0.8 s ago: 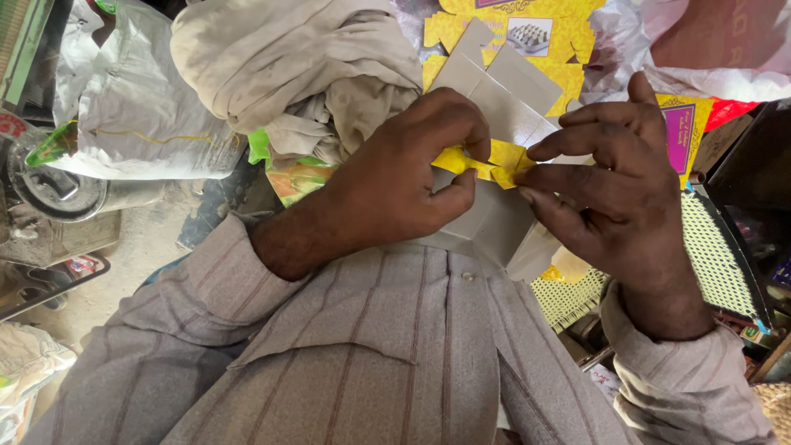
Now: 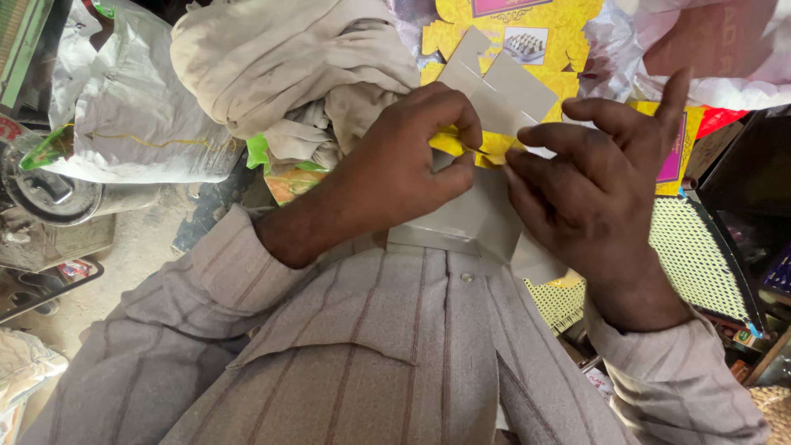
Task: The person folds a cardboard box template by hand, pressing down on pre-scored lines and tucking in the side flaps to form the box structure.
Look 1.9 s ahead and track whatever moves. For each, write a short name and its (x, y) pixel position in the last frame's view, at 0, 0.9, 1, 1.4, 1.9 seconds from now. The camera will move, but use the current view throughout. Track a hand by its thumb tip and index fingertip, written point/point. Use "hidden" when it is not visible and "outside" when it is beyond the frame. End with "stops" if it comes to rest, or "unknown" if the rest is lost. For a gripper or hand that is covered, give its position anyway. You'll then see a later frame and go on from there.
right hand: (509, 170)/(519, 166) (504, 181)/(507, 173) (504, 182)/(506, 175) (512, 153)/(520, 154) (506, 162)/(511, 154)

